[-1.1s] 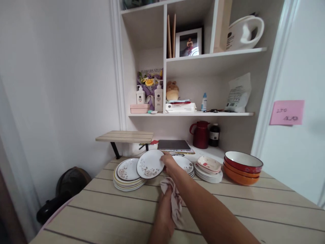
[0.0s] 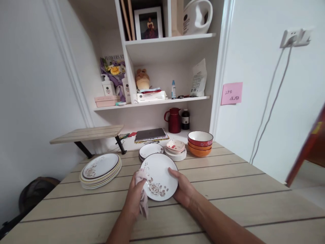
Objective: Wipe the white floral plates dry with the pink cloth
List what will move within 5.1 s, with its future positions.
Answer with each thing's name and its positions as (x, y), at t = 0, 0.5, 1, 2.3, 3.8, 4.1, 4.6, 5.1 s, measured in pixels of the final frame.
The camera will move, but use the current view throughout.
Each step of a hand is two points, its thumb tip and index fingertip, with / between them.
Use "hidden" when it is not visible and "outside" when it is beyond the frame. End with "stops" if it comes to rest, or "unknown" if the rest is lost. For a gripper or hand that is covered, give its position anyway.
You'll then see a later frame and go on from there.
pink cloth: (142, 191) (127, 176) (162, 181) (158, 181) (159, 180) (168, 185) (149, 184) (155, 181)
left hand: (149, 179)/(144, 171) (129, 176)/(124, 168) (166, 197)/(157, 169) (153, 186)/(157, 178) (155, 188)/(162, 177) (165, 195)/(178, 188) (147, 187)/(155, 182) (155, 188)/(159, 181)
right hand: (168, 171)/(161, 170) (170, 168)/(164, 168) (167, 168)/(159, 170) (169, 165)/(158, 169) (171, 165)/(159, 168) (171, 165)/(157, 174) stops

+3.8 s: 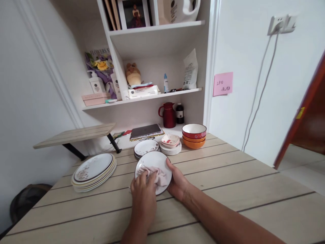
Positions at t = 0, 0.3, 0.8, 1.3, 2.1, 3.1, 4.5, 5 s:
white floral plate: (153, 173) (153, 174) (152, 174) (151, 177) (152, 175) (160, 183) (165, 192) (165, 192)
pink cloth: (154, 176) (163, 180) (144, 181) (151, 177) (148, 176) (158, 181) (169, 198) (150, 207)
left hand: (150, 184)/(157, 173) (161, 190)/(173, 182) (142, 184)/(151, 178) (151, 185)/(155, 176) (156, 184)/(150, 171) (159, 191)/(151, 167) (137, 176)/(156, 171) (139, 174)/(144, 173)
right hand: (166, 159)/(154, 164) (165, 160)/(152, 170) (165, 160)/(155, 164) (163, 161)/(153, 166) (164, 161)/(154, 165) (168, 170)/(168, 169) (167, 155)/(160, 153) (156, 185)/(154, 160)

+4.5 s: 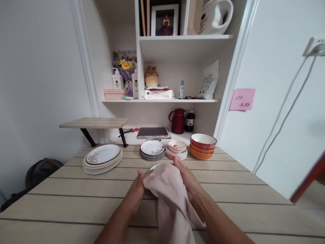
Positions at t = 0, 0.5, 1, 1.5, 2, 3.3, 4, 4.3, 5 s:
pink cloth: (170, 197) (150, 201) (159, 185) (161, 190) (156, 198) (165, 175) (170, 175) (162, 180) (171, 188)
left hand: (143, 169)/(161, 170) (145, 168)/(148, 169) (143, 166)/(150, 169) (145, 166)/(148, 169) (143, 165)/(143, 167) (165, 186)/(157, 165) (165, 189)/(162, 168) (157, 184)/(157, 167) (168, 198)/(171, 180)
right hand: (174, 157)/(166, 154) (160, 181)/(160, 159) (170, 166)/(172, 168) (188, 151)/(172, 158) (166, 175)/(162, 170) (168, 172)/(166, 164) (174, 161)/(175, 158) (168, 172)/(163, 166) (175, 168)/(173, 159)

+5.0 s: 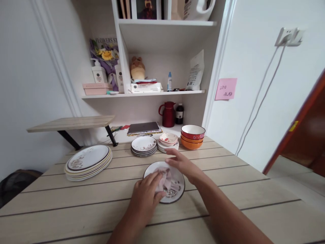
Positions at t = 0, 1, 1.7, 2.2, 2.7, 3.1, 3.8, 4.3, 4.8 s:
white floral plate: (165, 182) (148, 181) (148, 179) (151, 182) (151, 186) (153, 177) (155, 169) (139, 192) (147, 186)
pink cloth: (165, 182) (155, 179) (151, 173) (155, 181) (142, 167) (151, 178) (158, 180) (149, 177) (150, 174)
left hand: (161, 193)/(164, 175) (149, 182)/(157, 172) (147, 181)/(151, 165) (152, 179)/(159, 172) (139, 171)/(143, 162) (146, 176)/(153, 166) (154, 180)/(159, 170) (151, 174)/(146, 158) (150, 176)/(155, 164)
right hand: (167, 162)/(165, 153) (159, 171)/(155, 164) (158, 162)/(149, 166) (157, 160)/(147, 166) (156, 161)/(145, 166) (161, 158)/(150, 163) (166, 156)/(155, 159) (154, 163)/(143, 168) (156, 161)/(145, 167)

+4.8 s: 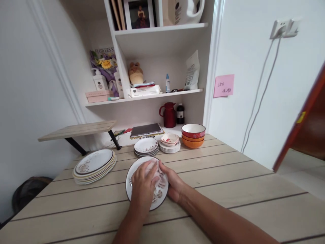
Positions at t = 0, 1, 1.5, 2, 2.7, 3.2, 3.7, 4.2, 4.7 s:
white floral plate: (147, 184) (158, 168) (147, 187) (160, 166) (151, 185) (154, 174) (155, 178) stops
pink cloth: (152, 174) (148, 174) (150, 175) (169, 187) (148, 174) (150, 171) (150, 171) (147, 184) (152, 174)
left hand: (153, 176)/(158, 165) (146, 175)/(150, 167) (150, 174)/(147, 160) (167, 189)/(168, 172) (138, 169)/(131, 156) (138, 168)/(147, 163) (146, 171)/(153, 167) (143, 171)/(151, 166) (140, 169)/(151, 165)
right hand: (158, 161)/(148, 168) (168, 153)/(159, 157) (157, 162)/(146, 168) (171, 151)/(160, 157) (159, 161)/(148, 167) (166, 156)/(155, 162) (164, 159)/(166, 150) (150, 183)/(145, 172) (164, 179)/(158, 172)

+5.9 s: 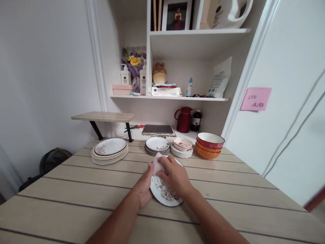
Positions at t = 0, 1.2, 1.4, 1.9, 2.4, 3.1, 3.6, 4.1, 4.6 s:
pink cloth: (158, 165) (176, 175) (177, 192) (177, 189) (161, 163) (161, 176) (179, 193) (170, 172) (162, 186)
right hand: (160, 174)/(159, 164) (180, 179)/(177, 172) (177, 195)/(174, 185) (179, 191)/(178, 184) (162, 169)/(162, 162) (163, 181)/(163, 172) (179, 190)/(179, 184) (171, 173)/(171, 168) (163, 188)/(162, 179)

